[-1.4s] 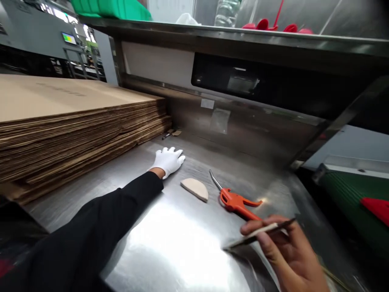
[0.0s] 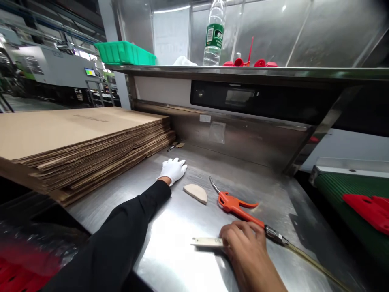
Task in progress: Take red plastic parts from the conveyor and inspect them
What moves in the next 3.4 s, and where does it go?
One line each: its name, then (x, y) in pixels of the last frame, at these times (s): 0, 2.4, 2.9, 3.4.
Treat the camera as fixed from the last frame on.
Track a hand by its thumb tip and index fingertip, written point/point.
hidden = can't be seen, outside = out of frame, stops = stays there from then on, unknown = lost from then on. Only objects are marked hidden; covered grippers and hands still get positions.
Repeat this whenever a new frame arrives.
silver utility knife: (216, 243) hidden hidden (216, 271)

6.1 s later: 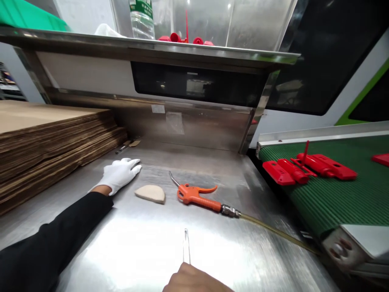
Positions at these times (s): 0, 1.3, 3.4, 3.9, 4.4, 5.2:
silver utility knife: hidden (165, 262) hidden hidden (233, 255) (233, 255)
red molded plastic housing set: (307, 168) (307, 168) (307, 168) (307, 168) (307, 168) (238, 193)
left hand: (140, 165)/(139, 161) (142, 169)/(139, 163) (141, 170)/(138, 163) (138, 168)/(136, 162) (134, 168)/(135, 163) (110, 162)/(121, 155)

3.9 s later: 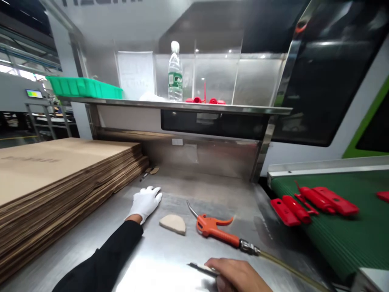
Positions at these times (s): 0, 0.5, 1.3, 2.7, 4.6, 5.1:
red molded plastic housing set: (308, 204) (308, 204) (250, 217) outside outside outside
left hand: (161, 195)/(159, 189) (157, 194)/(158, 189) (147, 192)/(152, 185) unknown

